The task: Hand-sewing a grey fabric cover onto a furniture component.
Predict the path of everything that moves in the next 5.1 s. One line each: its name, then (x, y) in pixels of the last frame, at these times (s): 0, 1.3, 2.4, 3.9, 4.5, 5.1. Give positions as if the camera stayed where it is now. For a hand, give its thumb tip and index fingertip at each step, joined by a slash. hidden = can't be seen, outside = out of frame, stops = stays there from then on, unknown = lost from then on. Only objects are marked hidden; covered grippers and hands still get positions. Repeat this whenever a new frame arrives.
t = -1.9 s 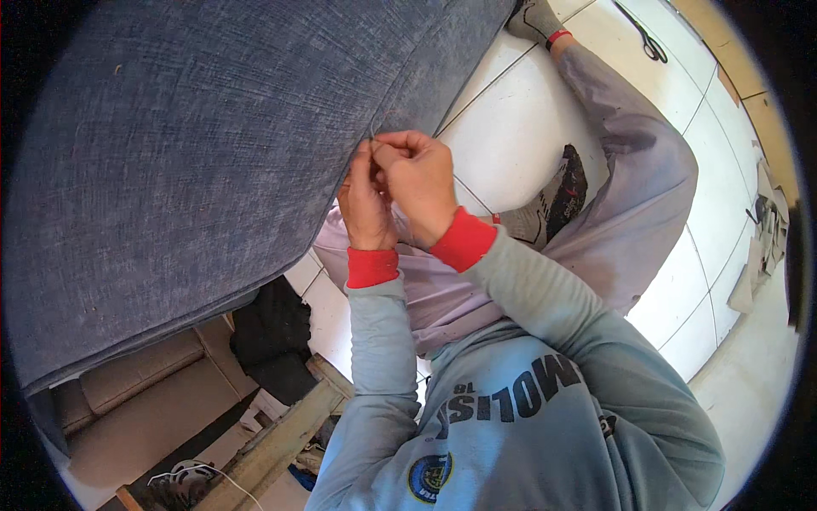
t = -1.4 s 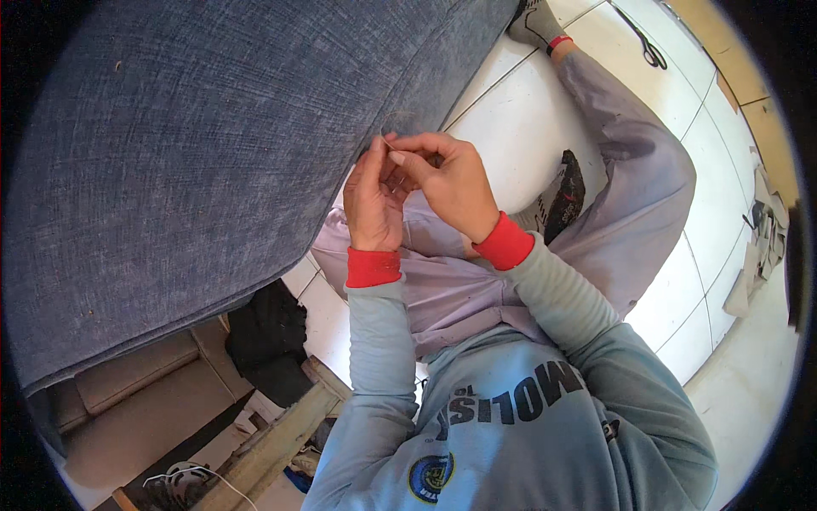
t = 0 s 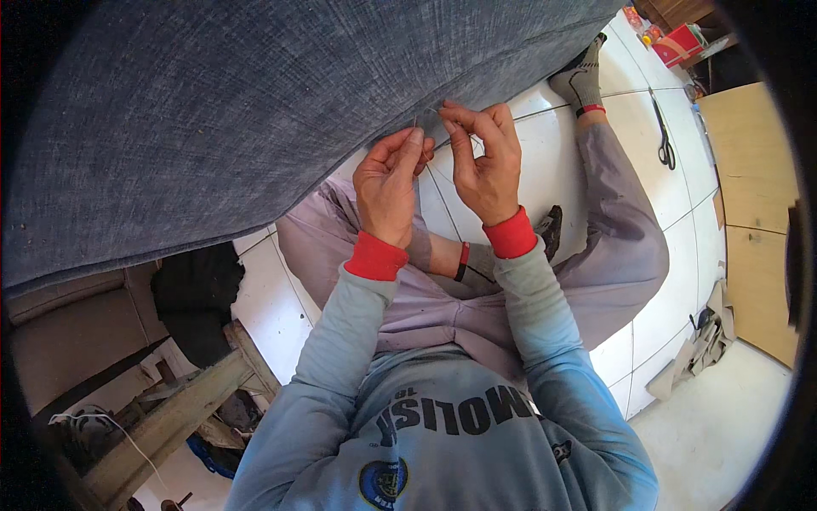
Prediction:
sewing needle with thread: (415, 124) (416, 122) (407, 137) (367, 143) (375, 135) (413, 175)
left hand: (414, 135)/(417, 132) (415, 137)/(415, 132) (404, 147)/(406, 144) (367, 146)/(369, 149) (365, 142)/(370, 148) (361, 186)/(385, 172)
right hand: (454, 126)/(449, 112) (448, 122)/(442, 115) (438, 110)/(426, 106) (426, 123)/(423, 121) (450, 161)/(445, 167) (419, 188)/(403, 192)

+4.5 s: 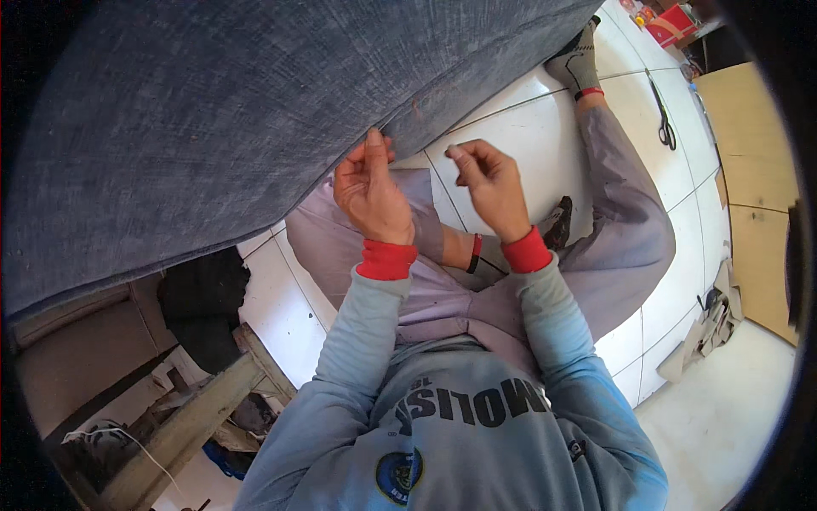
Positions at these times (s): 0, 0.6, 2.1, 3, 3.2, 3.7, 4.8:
black scissors: (664, 114) (664, 114) (658, 108) (636, 165) (666, 179) (515, 117) (471, 105)
sewing needle with thread: (377, 129) (417, 167) (400, 185) (368, 167) (401, 156) (395, 159) (390, 159)
left hand: (367, 137)/(372, 143) (365, 182)/(388, 165) (409, 189)/(407, 169) (370, 169)/(369, 146) (401, 160)/(400, 132) (392, 158)/(396, 132) (392, 159)/(396, 135)
right hand: (453, 151)/(449, 157) (424, 180)/(408, 185) (664, 135)/(676, 123) (650, 236)/(653, 223) (664, 203)/(670, 186) (563, 143)/(541, 102) (525, 124)/(504, 94)

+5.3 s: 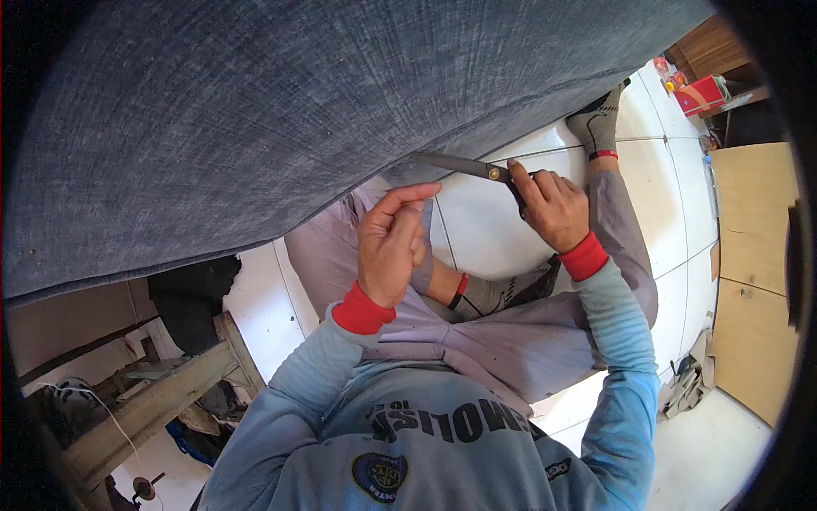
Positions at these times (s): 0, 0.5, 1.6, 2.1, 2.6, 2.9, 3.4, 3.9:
black scissors: (492, 171) (718, 272) hidden hidden (601, 363) stops
sewing needle with thread: (416, 204) hidden (376, 274) (433, 307) (406, 288) (369, 221) (324, 215) (473, 253)
left hand: (413, 201)/(428, 184) (438, 157)/(441, 187) (347, 220)/(402, 226) (444, 271)/(420, 277) (404, 287)/(400, 282) (371, 228)/(368, 234) (309, 217)/(308, 233) (458, 253)/(469, 251)
right hand: (528, 187)/(515, 161) (698, 259)/(712, 266) (428, 320)/(411, 312) (447, 332)/(430, 335) (465, 300)/(459, 298) (491, 290)/(480, 283) (587, 273)/(589, 257) (480, 292)/(521, 239)

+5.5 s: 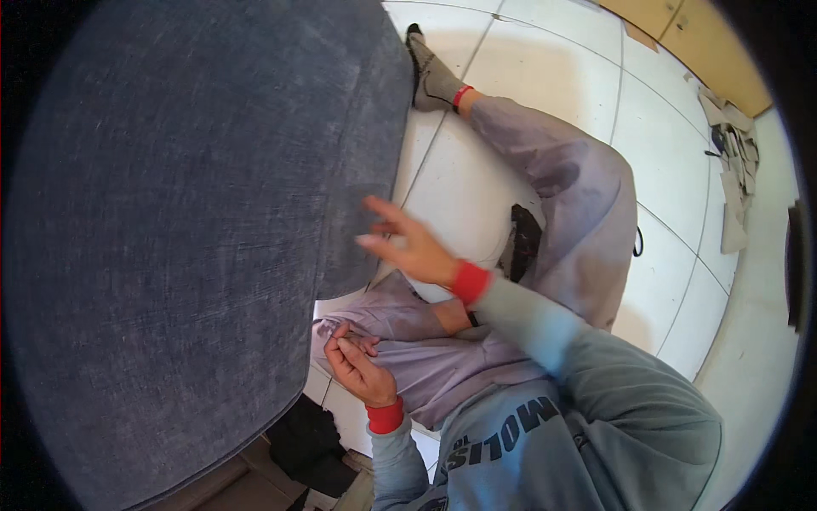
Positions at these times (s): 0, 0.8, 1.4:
black scissors: (638, 241) (630, 211) (653, 265)
left hand: (343, 339)/(352, 325) (385, 210)/(374, 207) (384, 107)/(377, 105)
right hand: (377, 225)/(387, 186) (637, 222)/(644, 210) (657, 267)/(667, 255)

